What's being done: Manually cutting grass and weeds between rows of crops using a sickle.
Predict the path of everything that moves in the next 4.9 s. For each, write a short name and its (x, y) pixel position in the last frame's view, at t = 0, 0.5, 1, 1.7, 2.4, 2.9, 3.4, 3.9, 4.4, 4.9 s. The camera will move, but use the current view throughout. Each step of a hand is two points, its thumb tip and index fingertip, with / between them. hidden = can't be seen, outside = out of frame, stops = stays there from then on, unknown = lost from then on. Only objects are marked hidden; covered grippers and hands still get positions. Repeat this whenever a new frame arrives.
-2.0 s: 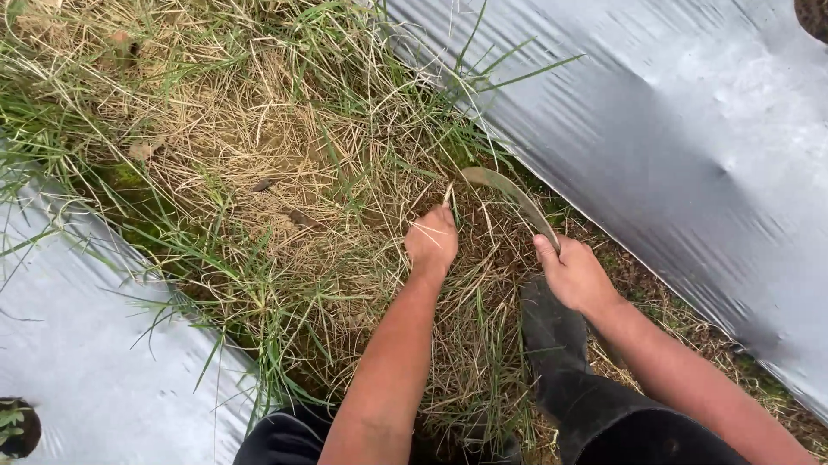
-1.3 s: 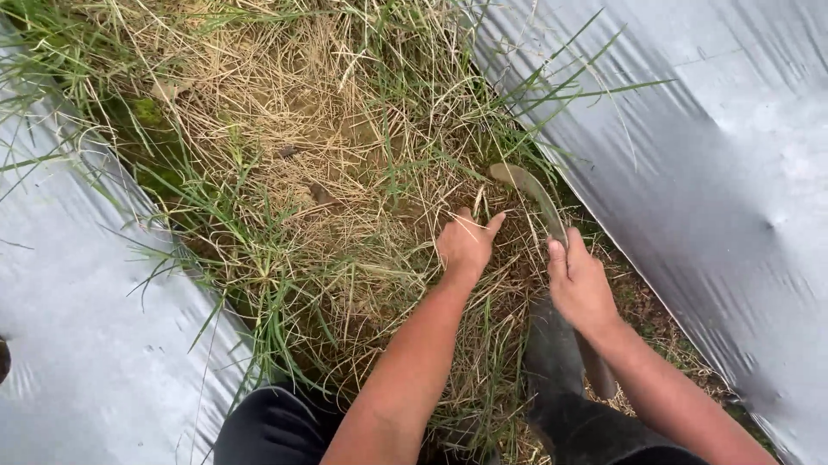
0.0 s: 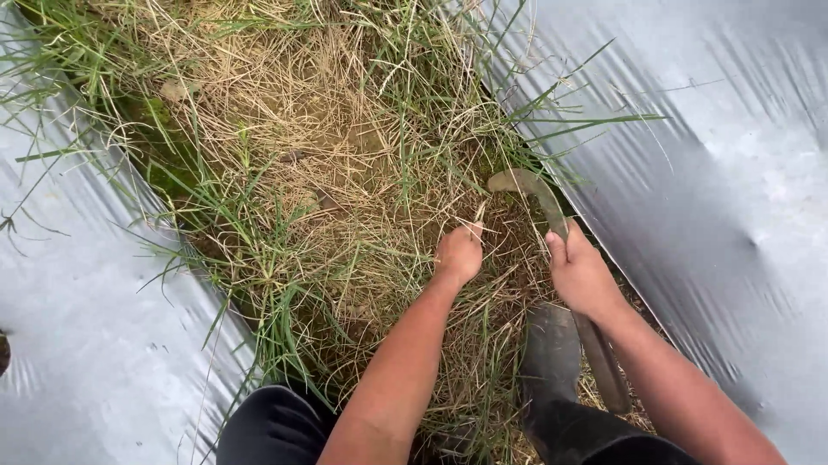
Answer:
curved sickle with wooden handle: (559, 226) (559, 242) (575, 268) (467, 329) (499, 329) (494, 295) (486, 273) (488, 265) (487, 270) (479, 276)
bunch of long dry and green grass: (479, 217) (480, 224) (476, 283) (425, 343) (390, 307) (390, 289) (383, 276) (388, 275) (384, 276) (383, 285)
left hand: (480, 232)/(486, 251) (475, 236)/(483, 253) (475, 291)/(484, 311) (430, 345)/(428, 354) (397, 316)/(398, 325) (394, 311)/(388, 321) (390, 298)/(394, 307) (400, 292)/(400, 306) (396, 294)/(393, 309) (387, 305)/(390, 316)
right hand: (551, 237)/(547, 233) (551, 254)/(547, 254) (569, 283)/(563, 277) (473, 340)/(483, 349) (444, 331)/(424, 316) unknown

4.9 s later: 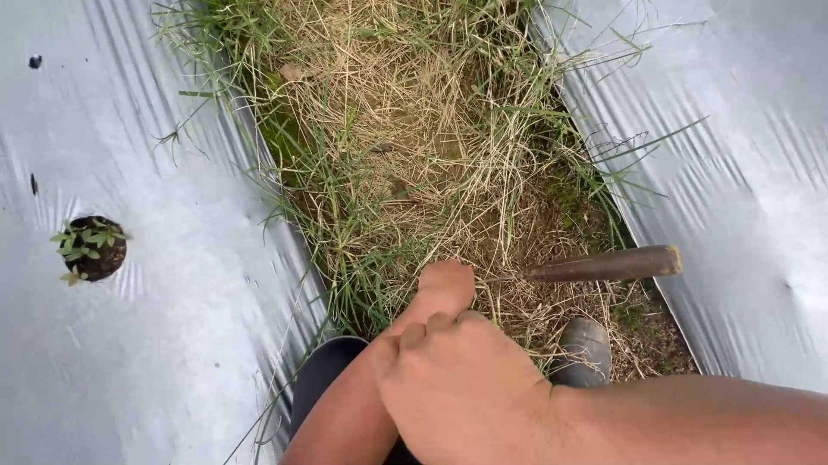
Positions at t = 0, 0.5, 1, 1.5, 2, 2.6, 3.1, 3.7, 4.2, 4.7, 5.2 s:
curved sickle with wooden handle: (543, 274) (576, 270) (533, 319) (580, 393) (642, 256) (507, 285) (566, 249) (643, 338) (492, 270) (509, 238) (436, 161)
bunch of long dry and green grass: (455, 267) (459, 276) (475, 302) (497, 359) (497, 359) (500, 359) (508, 359) (511, 399) (518, 406) (495, 414) hidden
left hand: (454, 287)/(452, 299) (458, 289)/(453, 295) (468, 303)/(466, 305) (496, 284)/(470, 290) (528, 276)/(467, 240) (510, 344)/(501, 351) (498, 331)/(492, 342) (468, 312)/(465, 295) (506, 401)/(520, 344) (360, 271)/(348, 269) (300, 266)/(267, 231)
right hand: (420, 374)/(424, 372) (506, 289)/(510, 277) (576, 331)/(552, 322) (604, 393)/(604, 398) (641, 272)/(653, 278) (517, 307)/(518, 299) (573, 264)/(573, 261) (643, 355)/(653, 362) (506, 283)/(510, 278) (527, 255)/(525, 247) (455, 167)/(459, 170)

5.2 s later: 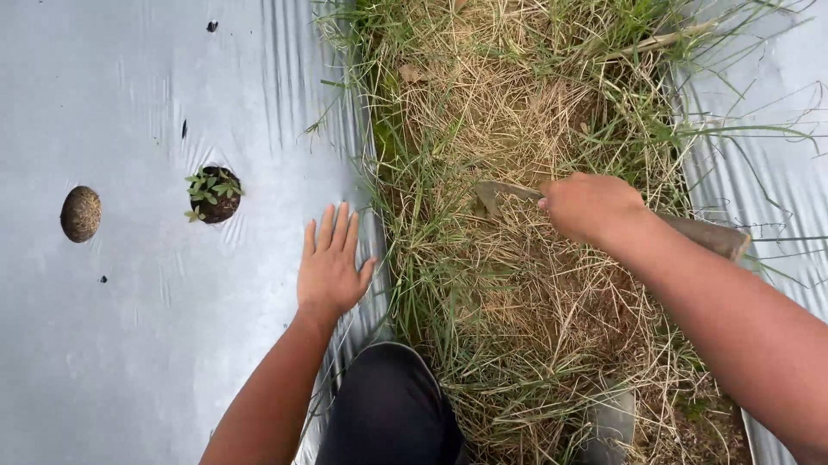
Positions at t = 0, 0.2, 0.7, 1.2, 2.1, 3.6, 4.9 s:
curved sickle with wooden handle: (536, 196) (550, 157) (524, 101) (518, 125) (514, 91) (540, 148) (548, 198)
left hand: (377, 257)/(356, 218) (378, 250)/(355, 211) (382, 247)/(362, 207) (383, 249)/(364, 206) (386, 251)/(370, 207) (382, 261)/(368, 219) (410, 245)/(412, 248)
right hand: (555, 209)/(555, 210) (578, 164)/(572, 172) (523, 97)/(534, 88) (505, 122)/(523, 117) (512, 88)/(539, 95) (561, 151)/(582, 176) (528, 216)/(527, 241)

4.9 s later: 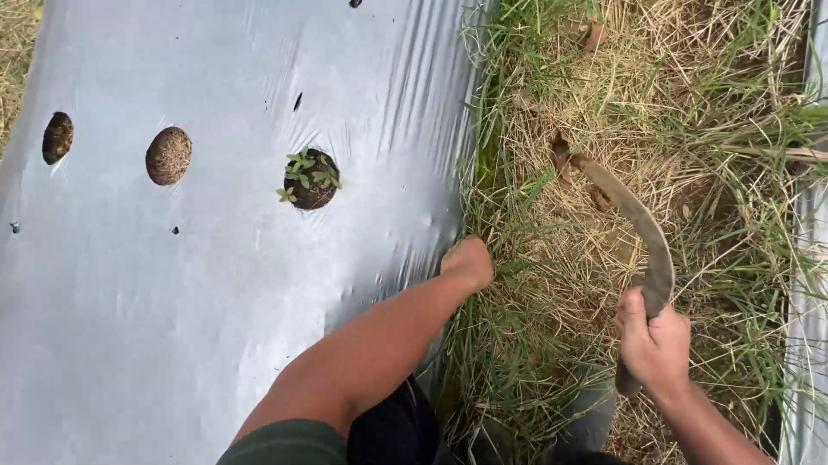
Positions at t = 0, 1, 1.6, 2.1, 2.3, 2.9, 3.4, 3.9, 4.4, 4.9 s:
curved sickle with wooden handle: (657, 284) (567, 248) (656, 303) (635, 303) (639, 294) (690, 306) (701, 274) (643, 263) (630, 262) (599, 258)
small tuft of grass and straw: hidden hidden hidden (509, 221) (508, 221) (573, 155) (446, 85) hidden hidden hidden
left hand: (477, 273)/(478, 276) (480, 265)/(473, 274) (495, 271)/(498, 279) (518, 252)/(509, 234) (517, 240)/(510, 224) (577, 155)/(581, 173) outside/(527, 19) (510, 194)/(516, 187) (534, 185)/(526, 180) (510, 199)/(506, 189)
right hand: (629, 294)/(617, 318) (556, 258)/(556, 267) (639, 310)/(636, 333) (616, 318)/(605, 325) (617, 308)/(604, 312) (659, 308)/(646, 308) (680, 276)/(663, 276) (632, 271)/(619, 263) (622, 267)/(608, 260) (595, 266)/(581, 260)

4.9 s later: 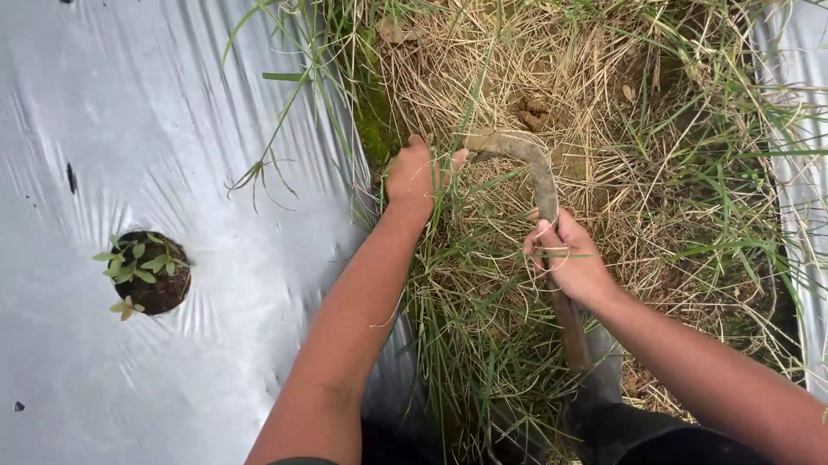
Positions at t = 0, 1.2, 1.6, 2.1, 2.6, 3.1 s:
curved sickle with wooden handle: (547, 209) (527, 191) (524, 192) (525, 183) (532, 180) (531, 179)
left hand: (429, 167)/(419, 158) (422, 175)/(418, 179) (426, 183)/(421, 188) (420, 184)/(417, 185) (421, 188)/(416, 185) (433, 181)/(426, 176)
right hand: (546, 221)/(529, 217) (516, 202)/(509, 208) (514, 196)/(508, 196) (517, 193)/(511, 182) (522, 190)/(520, 193) (518, 191)/(523, 195)

